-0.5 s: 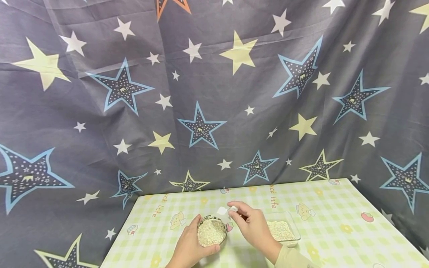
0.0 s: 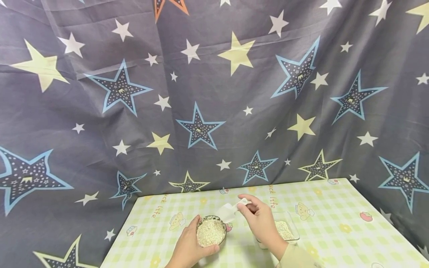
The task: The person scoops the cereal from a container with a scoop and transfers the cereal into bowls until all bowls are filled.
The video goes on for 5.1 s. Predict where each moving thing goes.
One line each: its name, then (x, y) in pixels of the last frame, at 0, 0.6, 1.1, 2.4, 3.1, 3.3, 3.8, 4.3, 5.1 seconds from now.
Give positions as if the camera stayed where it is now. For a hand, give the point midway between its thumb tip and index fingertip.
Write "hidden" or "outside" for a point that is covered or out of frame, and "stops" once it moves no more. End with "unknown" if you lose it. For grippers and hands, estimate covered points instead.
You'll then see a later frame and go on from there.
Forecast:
white plastic scoop: (231, 211) (271, 206) (289, 217) (281, 224) (281, 224) (279, 224) (277, 224) (275, 225) (282, 215)
left hand: (204, 228) (204, 228) (204, 228) (202, 231) (198, 233) (203, 230) (241, 239) (255, 225) (252, 223)
right hand: (232, 200) (277, 194) (292, 205) (288, 213) (287, 214) (284, 214) (284, 216) (282, 216) (292, 214)

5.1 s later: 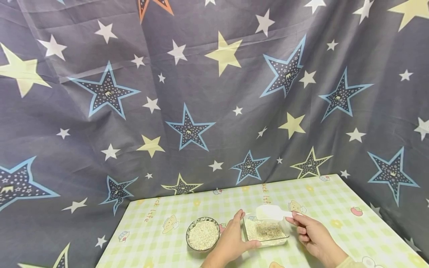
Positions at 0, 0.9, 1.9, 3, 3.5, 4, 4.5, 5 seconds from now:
white plastic scoop: (274, 214) (261, 208) (219, 219) (212, 214) (225, 210) (264, 207) (271, 222) (267, 226)
left hand: (245, 223) (212, 221) (195, 231) (195, 231) (194, 230) (200, 229) (228, 242) (234, 251)
right hand: (284, 212) (271, 202) (228, 208) (215, 213) (227, 204) (270, 198) (277, 210) (276, 216)

